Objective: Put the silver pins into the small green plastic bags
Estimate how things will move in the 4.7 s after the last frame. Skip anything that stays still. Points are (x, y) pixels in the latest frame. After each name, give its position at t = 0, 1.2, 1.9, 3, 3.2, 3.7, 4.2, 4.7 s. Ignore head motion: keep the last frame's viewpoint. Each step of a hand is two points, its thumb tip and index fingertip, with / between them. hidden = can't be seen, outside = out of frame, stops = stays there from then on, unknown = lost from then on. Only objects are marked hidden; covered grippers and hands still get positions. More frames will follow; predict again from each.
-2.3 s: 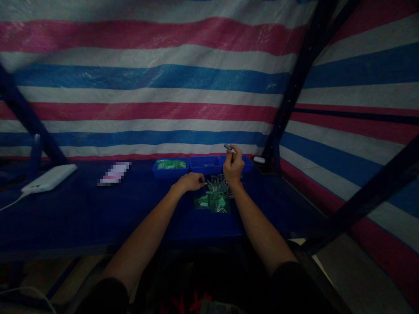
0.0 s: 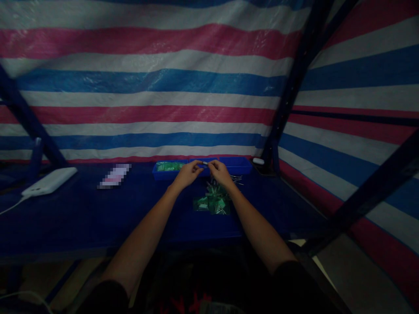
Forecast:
left hand: (202, 170)/(204, 164) (205, 170)/(205, 173) (206, 172)/(208, 172) (207, 171)/(209, 168) (204, 165)/(204, 166) stops

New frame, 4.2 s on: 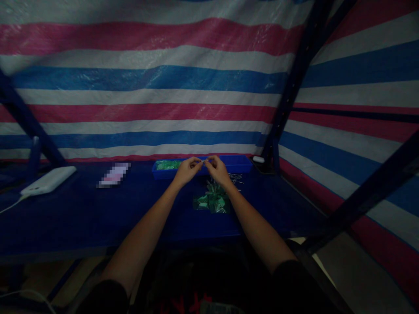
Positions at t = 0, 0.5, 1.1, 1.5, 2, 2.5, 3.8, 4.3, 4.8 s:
left hand: (203, 164)/(203, 163) (206, 167)/(205, 164) (204, 168)/(206, 174) (204, 185)/(206, 182) (202, 168)/(204, 168) (197, 167)/(198, 175) (203, 165)/(203, 166) (205, 166)/(206, 163) (207, 169)/(208, 167)
right hand: (206, 161)/(206, 162) (207, 160)/(209, 168) (207, 162)/(209, 164) (213, 163)/(214, 156) (204, 172)/(202, 165) (204, 167)/(206, 167) (205, 163)/(205, 163) (207, 161)/(208, 167) (209, 160)/(212, 170)

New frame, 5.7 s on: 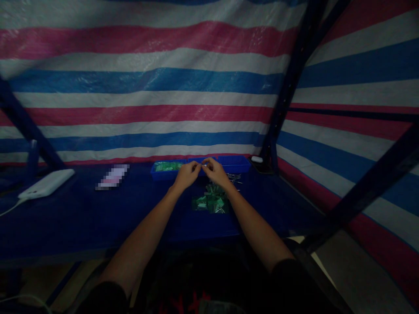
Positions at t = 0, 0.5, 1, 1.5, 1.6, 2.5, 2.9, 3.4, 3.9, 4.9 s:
silver pin: (204, 166) (203, 163) (203, 164) (215, 158) (213, 156) (213, 161) (216, 163) (218, 161) hidden hidden
left hand: (201, 165)/(201, 169) (203, 166)/(202, 162) (200, 164)/(201, 170) (204, 191)/(209, 186) (205, 191)/(208, 187) (207, 189)/(208, 187) (207, 189)/(208, 187) (208, 190)/(208, 188) (208, 190)/(207, 189) (197, 163)/(197, 167)
right hand: (203, 166)/(202, 164) (206, 161)/(205, 169) (203, 165)/(203, 166) (214, 159)/(212, 157) (212, 158)/(210, 155) (213, 157)/(212, 161) (216, 155)/(218, 166) (218, 153)/(221, 163) (212, 156)/(213, 154) (200, 170)/(198, 168)

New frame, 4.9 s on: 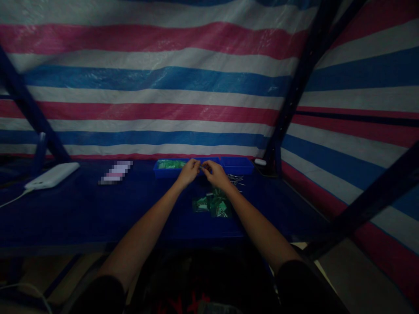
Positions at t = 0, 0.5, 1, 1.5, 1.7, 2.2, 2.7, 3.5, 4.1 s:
right hand: (203, 169)/(201, 167) (204, 167)/(203, 166) (208, 162)/(207, 169) (207, 163)/(208, 171) (206, 163)/(206, 166) (209, 161)/(209, 170) (208, 163)/(208, 169) (207, 167)/(204, 165) (206, 167)/(204, 165)

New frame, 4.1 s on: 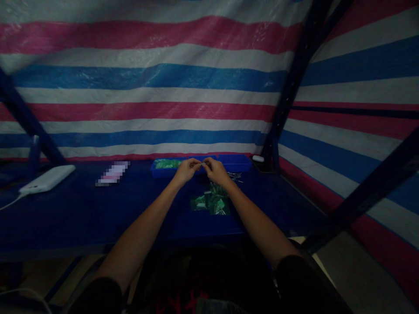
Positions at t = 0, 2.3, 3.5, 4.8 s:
silver pin: (202, 163) (213, 154) (206, 165) (201, 170)
right hand: (203, 165)/(201, 164) (215, 153)/(214, 158) (208, 160)/(214, 171) (202, 168)/(202, 175)

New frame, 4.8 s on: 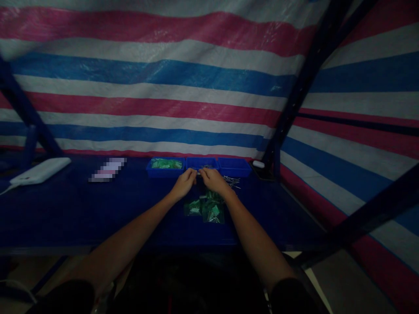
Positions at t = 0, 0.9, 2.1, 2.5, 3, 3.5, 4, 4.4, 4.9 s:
small green plastic bag: (192, 208) (192, 208) (192, 208) (192, 197) (196, 174) (191, 169) (196, 168) (191, 173) (169, 153)
left hand: (198, 172)/(197, 177) (198, 173)/(197, 170) (194, 199)/(197, 193) (189, 201)/(192, 189) (194, 177)/(194, 177) (187, 163)/(190, 169) (196, 175)/(197, 175) (189, 163)/(191, 171) (171, 155)/(169, 152)
right hand: (199, 171)/(199, 178) (200, 167)/(202, 176) (215, 164)/(220, 158) (206, 168)/(205, 168) (198, 167)/(200, 165) (201, 172)/(196, 170) (198, 164)/(197, 171) (201, 174)/(191, 168) (201, 170)/(198, 167)

